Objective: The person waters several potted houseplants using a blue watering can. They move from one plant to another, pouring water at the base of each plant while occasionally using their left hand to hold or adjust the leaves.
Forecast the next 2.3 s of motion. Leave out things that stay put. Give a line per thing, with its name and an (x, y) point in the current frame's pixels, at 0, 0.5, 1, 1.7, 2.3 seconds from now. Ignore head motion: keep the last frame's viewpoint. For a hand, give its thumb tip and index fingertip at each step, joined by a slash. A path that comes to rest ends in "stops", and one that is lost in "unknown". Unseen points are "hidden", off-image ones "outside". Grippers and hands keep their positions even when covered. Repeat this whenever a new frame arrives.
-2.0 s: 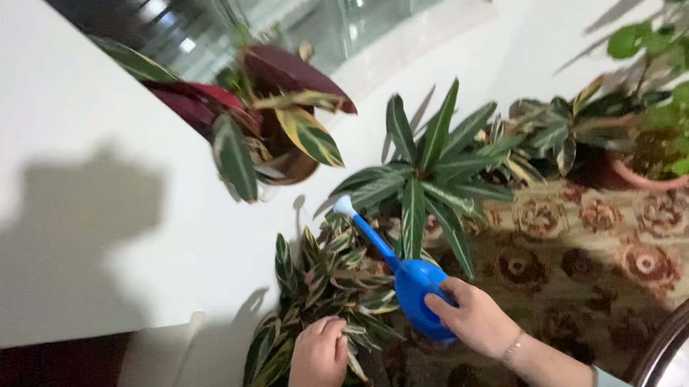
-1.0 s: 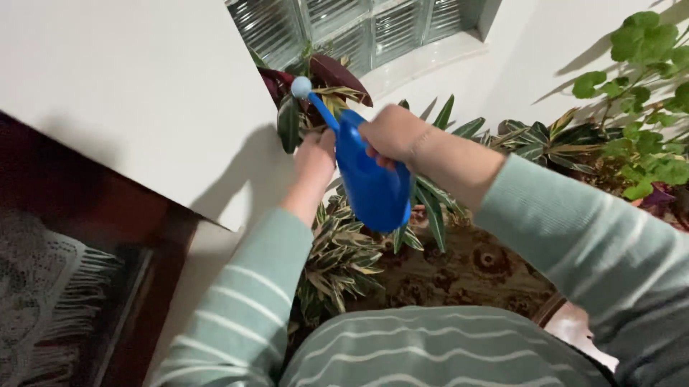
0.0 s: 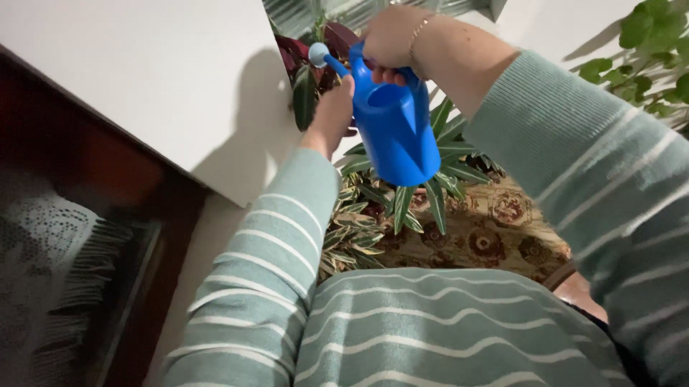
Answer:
blue watering can: (395, 129) (413, 115) stops
left hand: (348, 73)/(364, 99) (364, 89)/(366, 79) (352, 67)/(372, 100) (351, 66)/(377, 100) (349, 66)/(371, 99)
right hand: (375, 55)/(373, 76) (379, 36)/(372, 15) (369, 40)/(361, 39) (372, 38)/(366, 33) (380, 38)/(370, 22)

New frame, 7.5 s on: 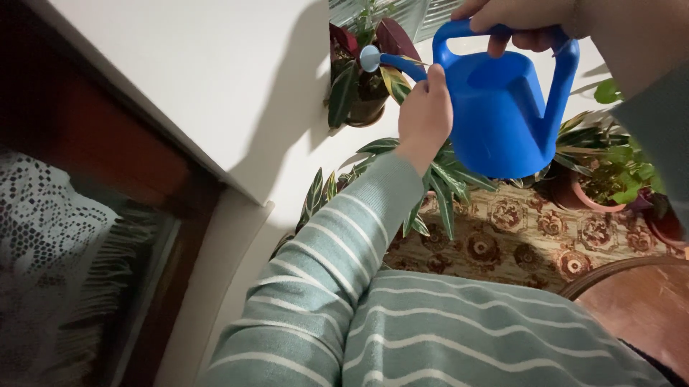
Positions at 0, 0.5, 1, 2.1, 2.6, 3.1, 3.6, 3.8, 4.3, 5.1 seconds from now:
blue watering can: (495, 113) (486, 114) (478, 115) (454, 103) (454, 108) (454, 115) (446, 111) (444, 109) (452, 113) (478, 99)
left hand: (430, 63)/(451, 103) (369, 96)/(340, 68) (368, 98)/(351, 78) (383, 115)/(363, 93) (383, 113)/(362, 90) (382, 113)/(363, 89) (385, 114)/(365, 91) stops

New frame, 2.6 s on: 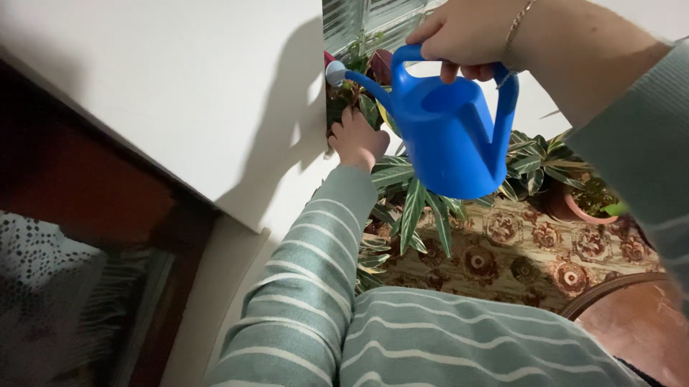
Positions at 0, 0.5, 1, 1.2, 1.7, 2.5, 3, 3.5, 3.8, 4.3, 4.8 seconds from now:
blue watering can: (448, 135) (448, 142) (439, 137) (438, 136) (446, 140) (470, 126) (468, 122) (466, 117) (468, 131) (461, 129) (467, 129)
right hand: (420, 51)/(409, 40) (425, 60)/(406, 49) (419, 54)/(407, 41) (418, 53)/(405, 39) (422, 54)/(412, 41) (453, 31)/(433, 22) unknown

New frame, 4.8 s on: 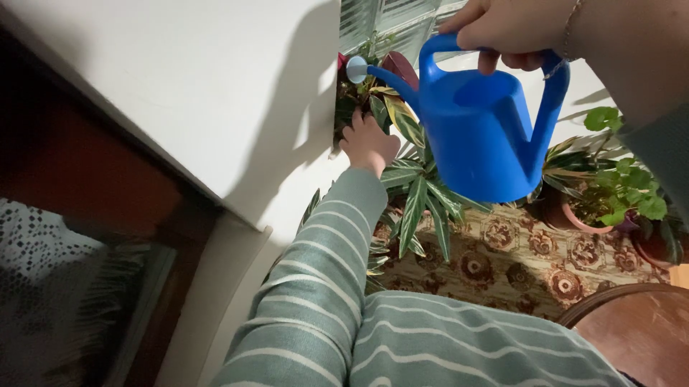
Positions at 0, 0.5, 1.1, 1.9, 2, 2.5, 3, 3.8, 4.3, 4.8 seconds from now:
right hand: (462, 41)/(442, 29) (458, 38)/(436, 27) (457, 32)/(436, 20) (455, 32)/(434, 23) (454, 31)/(433, 22) (462, 36)/(440, 26) (455, 29)/(435, 17) (455, 35)/(435, 22) (450, 40)/(433, 30) (455, 33)/(432, 23)

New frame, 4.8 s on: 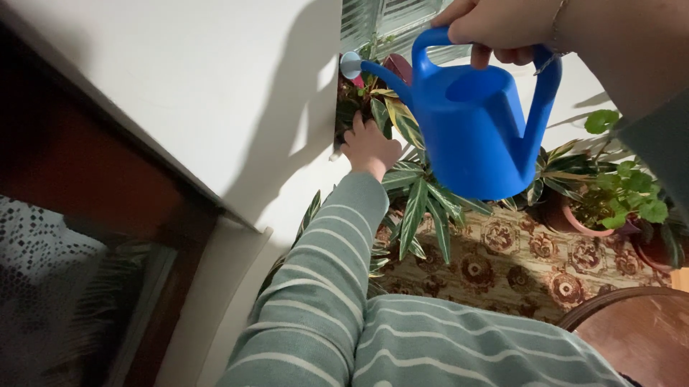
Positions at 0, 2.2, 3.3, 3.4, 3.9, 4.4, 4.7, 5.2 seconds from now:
blue watering can: (473, 130) hidden (575, 188) (589, 203) (551, 226) (475, 221) (458, 223) (456, 216)
left hand: (387, 142)/(372, 126) (388, 148)/(370, 124) (398, 209)/(399, 214) (393, 229)/(392, 235) (416, 234)/(414, 243) (434, 199)/(425, 201) (432, 205)/(426, 197) (422, 207)/(414, 203)

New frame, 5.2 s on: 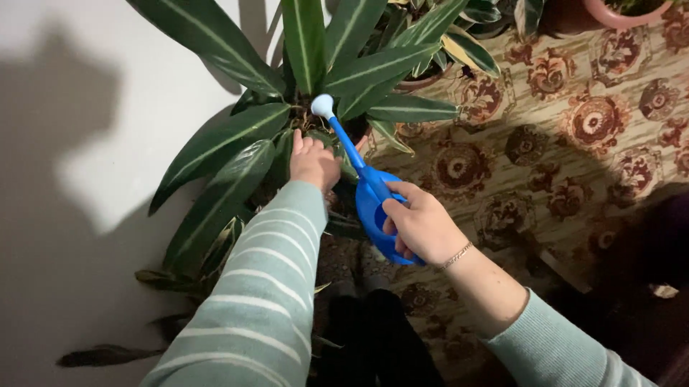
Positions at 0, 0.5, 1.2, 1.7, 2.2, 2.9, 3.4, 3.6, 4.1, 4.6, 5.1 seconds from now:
blue watering can: (385, 215) (363, 223) (350, 218) (352, 216) (349, 226) (353, 214) (348, 218) (354, 218) (349, 221) (355, 219) (344, 212)
left hand: (340, 156)/(327, 149) (323, 169)/(325, 152) (320, 173)/(319, 160) stops
right hand: (385, 204)/(385, 191) (363, 198)/(356, 172) (345, 187)/(346, 164) (346, 185)/(347, 163) (341, 202)/(341, 178) (347, 193)/(348, 168) (342, 208)/(343, 180) (341, 215)/(342, 184) (340, 221)/(338, 186) (344, 218)/(345, 184) (337, 198)/(339, 168)

